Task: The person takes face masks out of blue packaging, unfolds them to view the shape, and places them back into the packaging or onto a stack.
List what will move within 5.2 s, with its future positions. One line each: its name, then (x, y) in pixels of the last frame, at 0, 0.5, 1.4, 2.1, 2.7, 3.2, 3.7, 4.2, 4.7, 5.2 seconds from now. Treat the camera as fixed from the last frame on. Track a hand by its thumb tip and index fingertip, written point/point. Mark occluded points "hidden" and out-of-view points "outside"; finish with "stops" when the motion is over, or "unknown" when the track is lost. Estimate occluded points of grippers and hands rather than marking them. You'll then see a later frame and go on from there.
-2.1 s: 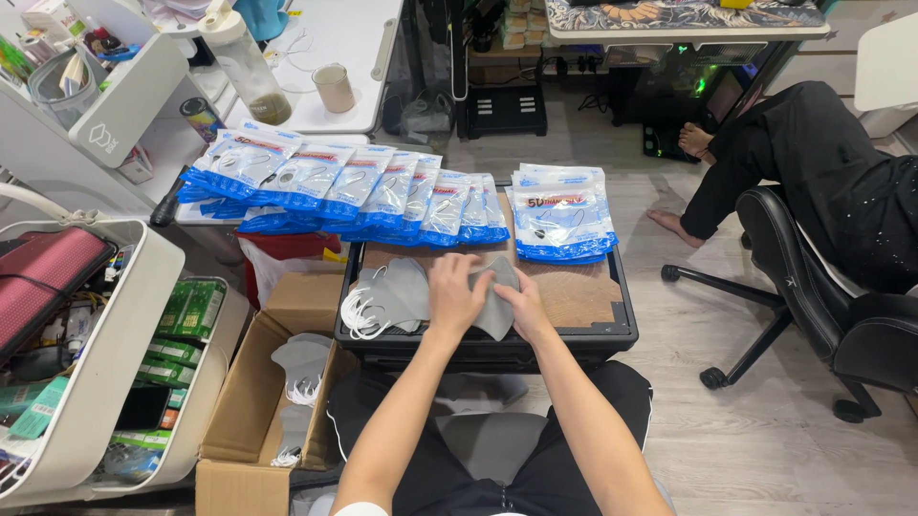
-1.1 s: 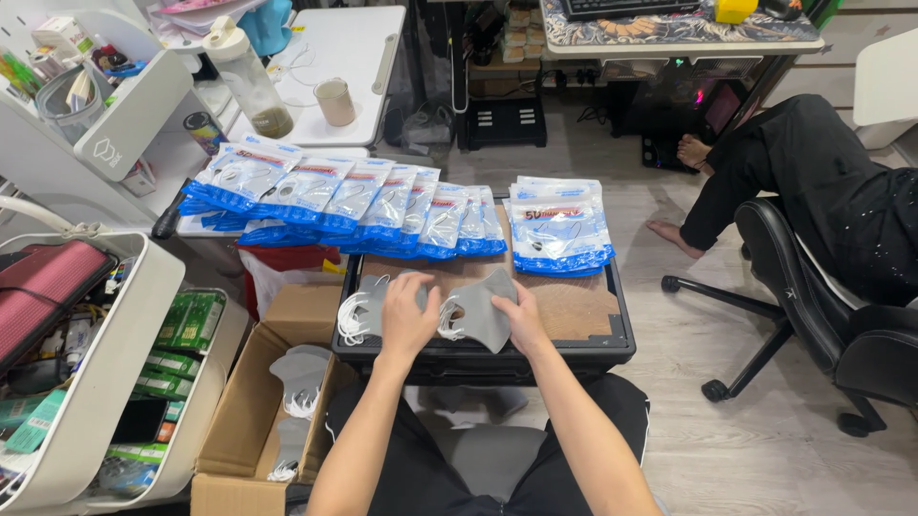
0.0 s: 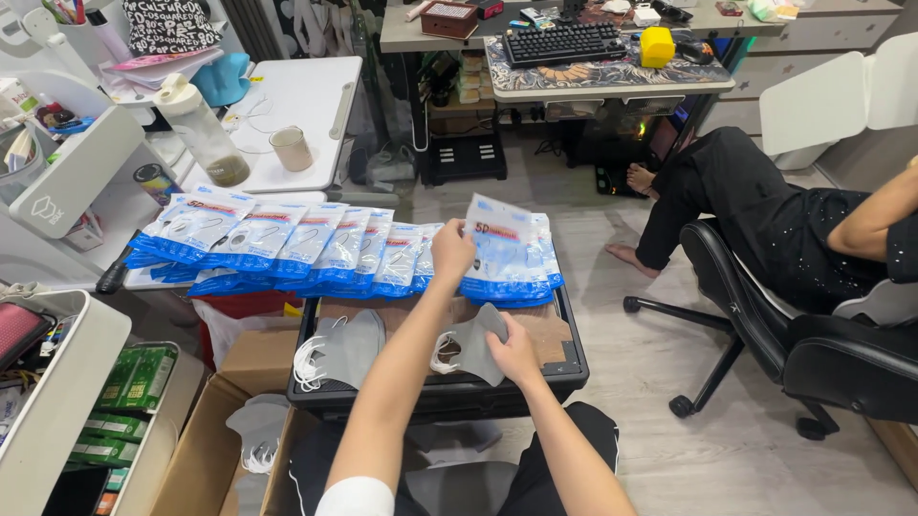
bunch of grey face masks: (475, 345) (468, 339) (463, 354) (480, 341) (476, 348) (475, 344) (456, 366) (467, 358) (454, 360) hidden
blue and white mask pouch: (498, 247) (407, 351) (383, 354) (389, 352) (389, 353) (385, 360) (391, 371) (406, 358) (426, 351) (443, 348)
left hand: (469, 237)/(467, 227) (434, 293)/(423, 271) (413, 372)/(420, 347) (421, 374)/(427, 363) (426, 374)/(426, 366) (422, 377)/(435, 374) (424, 387)/(433, 367) (437, 384)/(448, 353) (438, 377)/(447, 337) (458, 383)/(472, 349)
right hand: (488, 335)/(481, 318) (461, 341)/(462, 323) (465, 354)/(470, 334) (488, 341)/(501, 325) (482, 348)/(497, 333) (477, 344)/(493, 328) (443, 360)/(452, 350) (458, 356)/(466, 357) (429, 369)/(450, 358) (473, 349)/(472, 362)

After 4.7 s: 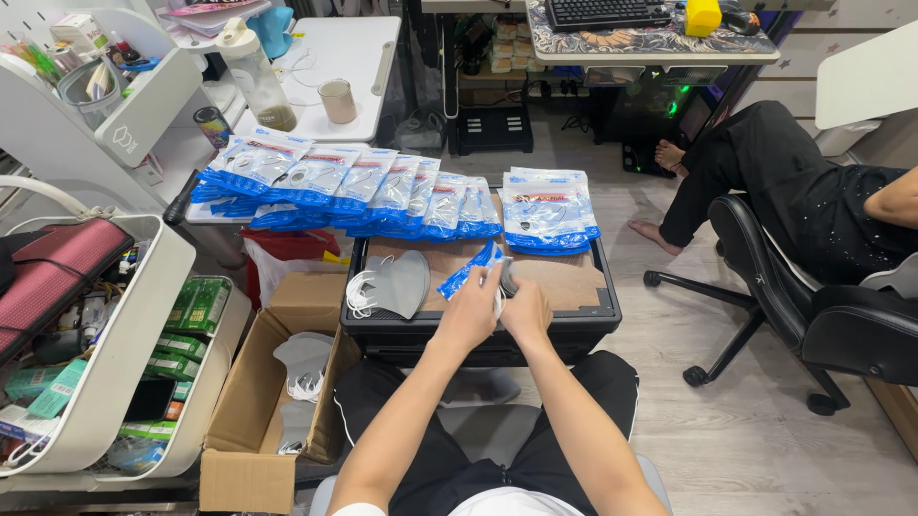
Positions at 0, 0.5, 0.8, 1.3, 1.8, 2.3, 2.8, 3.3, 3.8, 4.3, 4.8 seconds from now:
blue and white mask pouch: (478, 277) (492, 277) (491, 280) (517, 290) (487, 301) (481, 303) (482, 308) (486, 312) stops
left hand: (488, 300)/(499, 264) (507, 306)/(523, 275) (495, 303)/(504, 272) (542, 355)/(536, 286) (454, 273)/(457, 271) (449, 283)/(448, 284) (452, 288)/(452, 286) (459, 293)/(460, 291) (459, 293)/(460, 293) (472, 295)/(472, 295) (473, 297)/(474, 297)
right hand: (481, 292)/(497, 286) (520, 279)/(517, 293) (492, 287)/(506, 282) (516, 281)/(522, 280) (526, 278)/(515, 264) (522, 283)/(524, 261) (523, 287)/(518, 270) (518, 292)/(517, 294) (508, 298)/(511, 296) (511, 297)/(514, 302) (502, 300)/(503, 301)

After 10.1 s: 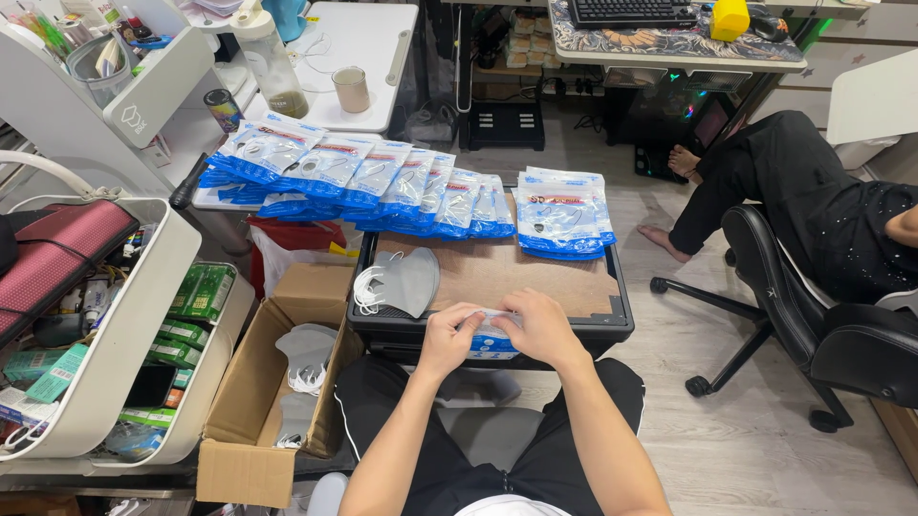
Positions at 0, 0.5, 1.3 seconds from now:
blue and white mask pouch: (491, 334) (491, 335) (486, 313)
left hand: (483, 311)/(491, 316) (485, 312)/(488, 315) (461, 297)/(462, 296)

